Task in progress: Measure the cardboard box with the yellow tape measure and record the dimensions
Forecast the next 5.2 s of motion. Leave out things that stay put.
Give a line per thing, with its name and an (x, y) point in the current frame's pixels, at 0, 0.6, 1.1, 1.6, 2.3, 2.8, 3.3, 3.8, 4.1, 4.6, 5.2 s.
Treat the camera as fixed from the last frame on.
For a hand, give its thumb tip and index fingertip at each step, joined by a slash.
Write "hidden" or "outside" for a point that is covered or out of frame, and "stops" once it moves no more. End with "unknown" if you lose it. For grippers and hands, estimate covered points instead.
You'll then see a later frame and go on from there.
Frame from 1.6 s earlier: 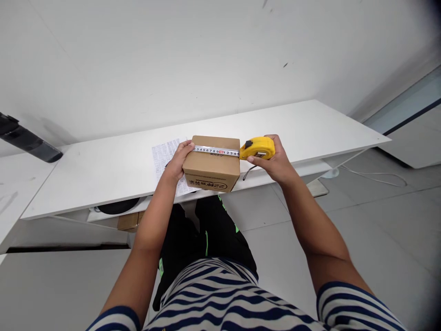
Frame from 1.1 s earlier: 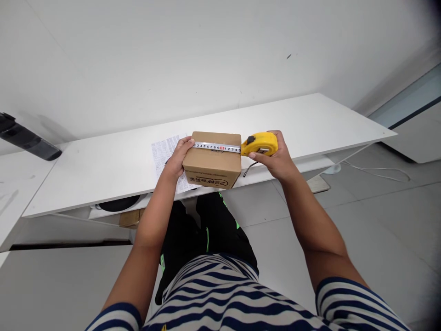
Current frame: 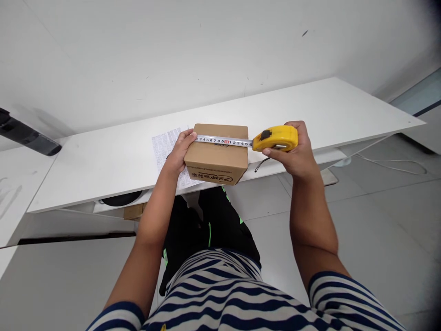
yellow tape measure: (277, 139) (286, 133) (272, 148) (261, 164) (247, 180) (266, 179) (307, 169) (326, 166) (338, 161) (360, 151) (373, 147)
right hand: (262, 152)/(282, 132) (269, 148)/(290, 126) (260, 155)/(270, 142) (254, 168)/(254, 157) (240, 182)/(240, 176) (256, 183)/(263, 175) (291, 179)/(308, 165) (305, 178)/(325, 161) (315, 178)/(338, 156) (331, 172)/(360, 148) (338, 170)/(368, 139)

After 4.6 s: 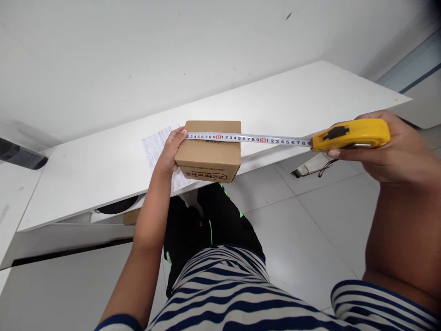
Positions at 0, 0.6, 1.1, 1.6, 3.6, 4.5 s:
brown cardboard box: (209, 151) (210, 151) (210, 152) (210, 151) (209, 162) (223, 108)
yellow tape measure: (352, 135) (365, 130) (359, 131) (325, 132) (189, 126) (202, 149)
red and black pen: hidden hidden hidden hidden (157, 156) (169, 148)
left hand: (186, 129)/(186, 129) (187, 129)/(186, 130) (187, 129)/(186, 129) (187, 129)/(186, 130) (162, 140)/(181, 133) (169, 152)/(165, 157)
right hand: (326, 159)/(351, 131) (331, 156)/(359, 122) (329, 157)/(357, 127) (299, 153)/(326, 128) (184, 139)/(197, 126) (197, 157)/(207, 150)

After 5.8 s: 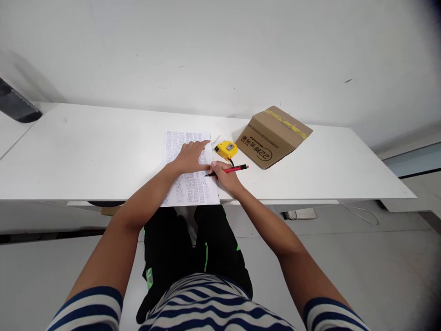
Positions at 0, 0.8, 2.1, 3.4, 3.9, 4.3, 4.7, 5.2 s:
brown cardboard box: (273, 137) (273, 137) (273, 137) (273, 137) (273, 137) (273, 137) (276, 131) (280, 163)
yellow tape measure: (227, 149) (227, 149) (227, 149) (225, 143) (219, 146) (246, 211) (246, 248) (254, 241)
red and black pen: (228, 170) (227, 170) (229, 169) (200, 158) stops
left hand: (212, 166)/(210, 142) (210, 167)/(211, 145) (212, 167)/(211, 147) (208, 150)/(205, 141) (200, 140)/(197, 138) (214, 142)/(209, 132) (271, 151)/(298, 122) (294, 193)/(305, 167)
right hand: (213, 160)/(211, 173) (210, 165)/(217, 176) (212, 163)/(220, 174) (222, 155)/(221, 143) (216, 150)/(227, 143) (241, 213)/(247, 205) (244, 245)/(244, 243) (253, 238)/(251, 236)

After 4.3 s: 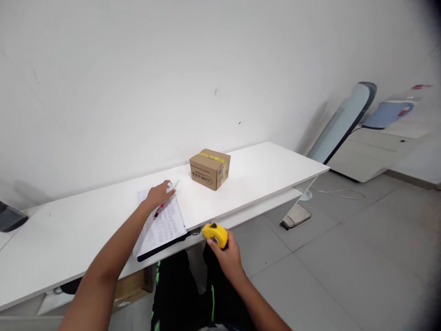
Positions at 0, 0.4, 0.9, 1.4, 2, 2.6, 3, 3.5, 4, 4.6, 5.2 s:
brown cardboard box: (209, 169) (212, 168) (213, 188) (214, 190) (214, 190) (214, 190) (214, 190) (214, 190) (214, 190) (212, 184) (196, 190)
yellow tape measure: (215, 234) (236, 277) (237, 264) (238, 232) (265, 178) (245, 174) (256, 191) (225, 211) (225, 198) (245, 214) (243, 209)
left hand: (176, 189)/(173, 183) (216, 180)/(222, 158) (231, 204)/(228, 184) (224, 222)/(223, 233) (186, 174)/(184, 180) (201, 177)/(194, 184) (189, 160)/(188, 168) (215, 156)/(213, 162) (219, 160)/(216, 166) (241, 192)/(231, 187) (196, 209)/(173, 190)
right hand: (210, 238)/(217, 229) (232, 273)/(237, 274) (232, 260)/(236, 261) (235, 244)/(243, 221) (263, 185)/(278, 162) (243, 180)/(248, 164) (248, 200)/(267, 183) (219, 216)/(215, 200) (217, 203)/(215, 188) (233, 215)/(250, 211) (251, 206)/(253, 206)

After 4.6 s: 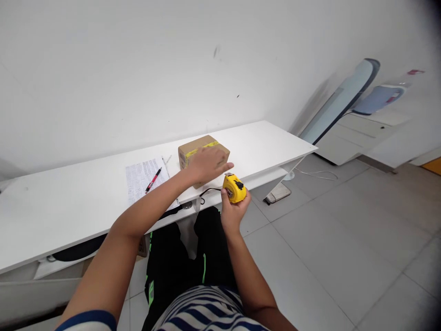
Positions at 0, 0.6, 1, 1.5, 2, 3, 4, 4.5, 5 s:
brown cardboard box: (203, 159) (186, 165) (198, 165) (196, 161) stops
yellow tape measure: (234, 188) (233, 184) (224, 148) (209, 188) (228, 145) (158, 188) (140, 167) (147, 167) (157, 173)
red and black pen: (153, 180) (153, 180) (153, 180) (153, 180) (153, 180) hidden (148, 182) (173, 188) (179, 183)
left hand: (232, 167)/(223, 163) (186, 184)/(162, 164) (195, 185)/(176, 167) (201, 182)/(185, 184) (177, 151)/(169, 163) (134, 185)/(171, 186) (140, 161)/(146, 165) (151, 165)/(150, 165) (163, 178)/(157, 170)
right hand: (223, 188)/(239, 186) (241, 181)/(241, 181) (218, 155)/(229, 139) (201, 206)/(205, 174) (225, 143)/(229, 131) (150, 196)/(153, 173) (154, 177)/(154, 178) (170, 179)/(172, 177) (164, 184)/(173, 192)

